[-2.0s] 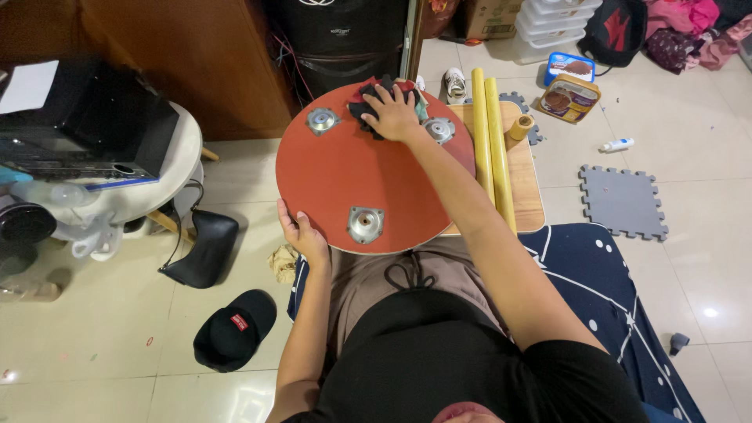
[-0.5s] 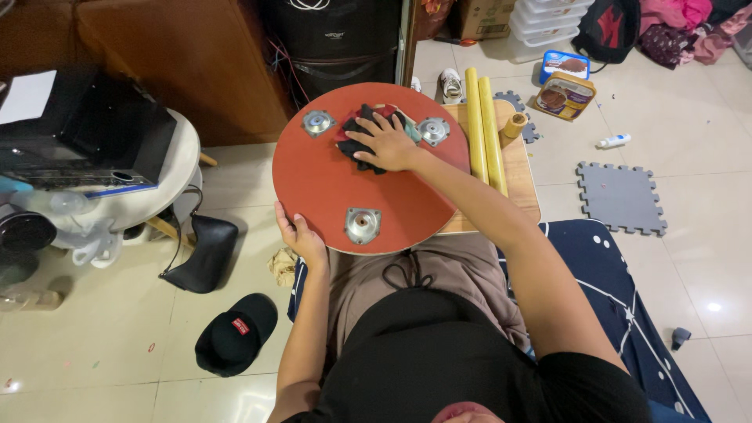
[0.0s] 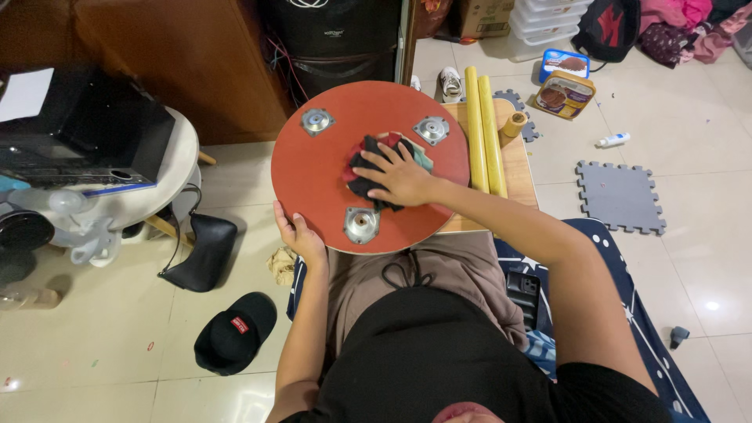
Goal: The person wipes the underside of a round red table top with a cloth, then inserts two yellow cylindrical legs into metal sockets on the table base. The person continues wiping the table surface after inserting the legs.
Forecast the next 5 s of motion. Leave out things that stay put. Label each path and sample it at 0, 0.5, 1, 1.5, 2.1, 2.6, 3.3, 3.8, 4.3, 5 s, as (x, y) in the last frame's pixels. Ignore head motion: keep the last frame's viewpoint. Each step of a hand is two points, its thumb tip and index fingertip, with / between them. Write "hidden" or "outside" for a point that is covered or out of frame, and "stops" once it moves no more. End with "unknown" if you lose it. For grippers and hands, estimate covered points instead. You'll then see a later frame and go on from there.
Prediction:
black and red cloth: (385, 172) (405, 199) (405, 185) (411, 173) (398, 197) (362, 160) (313, 173) (379, 111) (365, 107) (390, 102)
right hand: (371, 196)/(357, 170) (394, 229)/(375, 204) (391, 213)/(374, 189) (396, 198)/(382, 170) (383, 225)/(368, 196) (347, 183)/(334, 158) (303, 200)/(285, 180) (358, 126)/(353, 103) (341, 119)/(339, 99) (369, 112)/(370, 92)

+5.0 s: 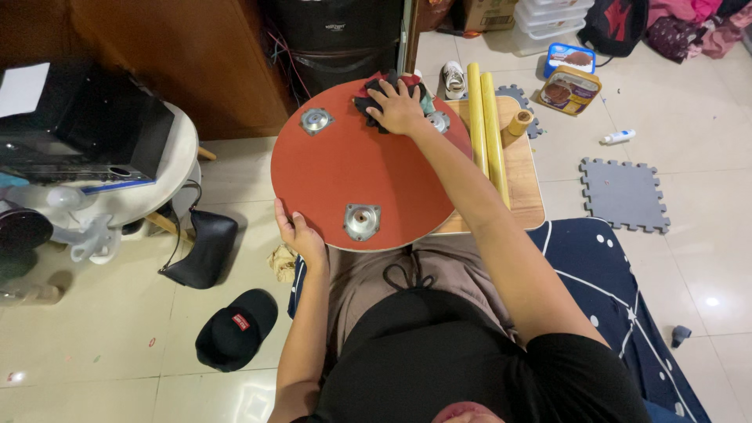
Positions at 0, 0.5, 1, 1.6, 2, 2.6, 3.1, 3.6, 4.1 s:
black and red cloth: (390, 101) (363, 160) (388, 188) (458, 199) (597, 210) (551, 204) (541, 218) (533, 225) (534, 223)
right hand: (369, 111)/(370, 91) (344, 181)/(334, 156) (373, 206)/(355, 185) (439, 193)/(422, 165) (528, 182)/(530, 149) (519, 185)/(516, 168) (515, 180)/(513, 174) (514, 178)/(520, 165) (529, 149)/(541, 140)

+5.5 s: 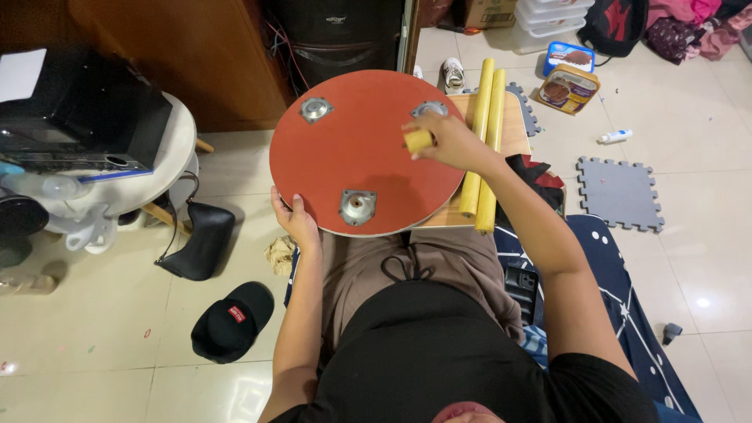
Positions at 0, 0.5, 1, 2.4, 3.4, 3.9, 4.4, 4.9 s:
yellow cylindrical table leg: (419, 140) (429, 97) stops
left hand: (296, 195)/(275, 184) (296, 196)/(274, 183) (296, 194)/(271, 182) (434, 107)/(425, 85) (434, 110)/(422, 77) (441, 112)/(416, 77) (437, 111)/(425, 84) (436, 115)/(419, 80)
right hand: (416, 159)/(409, 128) (439, 98)/(423, 89) (444, 102)/(426, 96) (432, 94)/(427, 81) (438, 100)/(427, 91) (435, 102)/(439, 90) (438, 101)/(424, 89) (427, 98)/(431, 87)

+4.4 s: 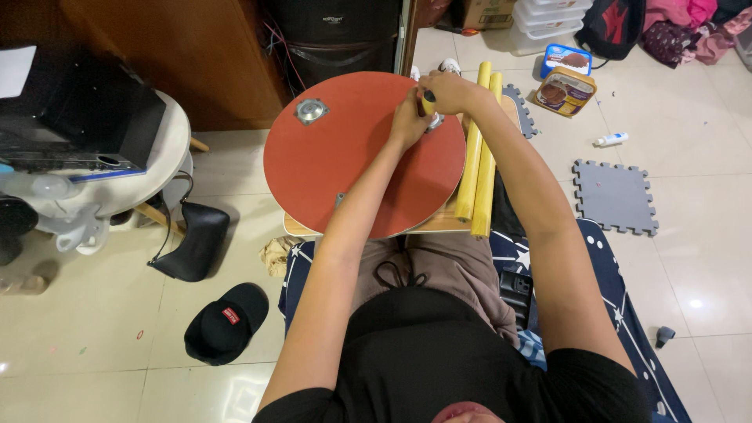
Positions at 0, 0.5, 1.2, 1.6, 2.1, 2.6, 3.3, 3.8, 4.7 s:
right hand: (436, 105)/(422, 92) (425, 102)/(429, 90) (432, 109)/(425, 100) (424, 104)/(430, 91) (431, 105)/(424, 97) (422, 100)/(439, 96) (427, 111)/(436, 98) (423, 103)/(434, 90) (434, 105)/(421, 92)

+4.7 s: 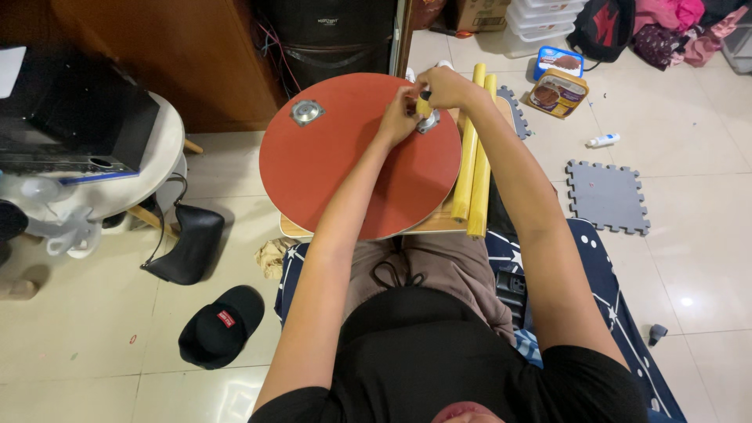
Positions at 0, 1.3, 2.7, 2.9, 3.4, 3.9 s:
left hand: (424, 115)/(414, 91) (429, 116)/(413, 86) (425, 111)/(415, 93) (430, 117)/(414, 101) (426, 115)/(405, 78) (431, 122)/(412, 83)
right hand: (430, 105)/(417, 93) (417, 88)/(436, 85) (415, 97)/(431, 95) (412, 92)/(434, 94) (427, 108)/(416, 96) (431, 113)/(419, 101)

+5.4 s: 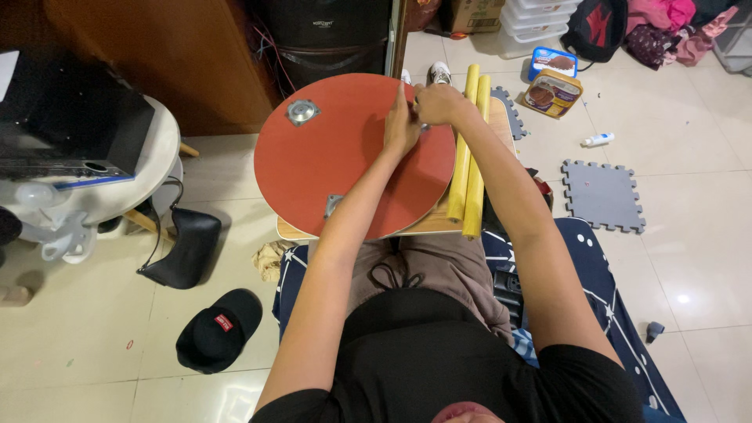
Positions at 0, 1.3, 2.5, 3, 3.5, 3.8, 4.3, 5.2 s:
yellow cylindrical table leg: (417, 109) (416, 111) (416, 111) (411, 118) (417, 131) (421, 147) (419, 165) (413, 182)
yellow cylindrical table leg: (477, 157) (478, 153) (428, 107) (425, 110) (432, 124) (439, 138) (447, 157) (442, 170)
left hand: (422, 117)/(398, 80) (434, 178)/(425, 140) (340, 216)/(298, 192) (314, 218)/(271, 206) (294, 211)/(256, 201) (283, 206)/(257, 196) (271, 184)/(250, 171) (275, 193)/(258, 185)
right hand: (419, 109)/(425, 98) (478, 135)/(492, 117) (422, 119)/(419, 95) (419, 118)/(421, 100) (425, 134)/(427, 116) (426, 150)/(433, 131) (426, 168)/(429, 150) (419, 190)/(418, 168)

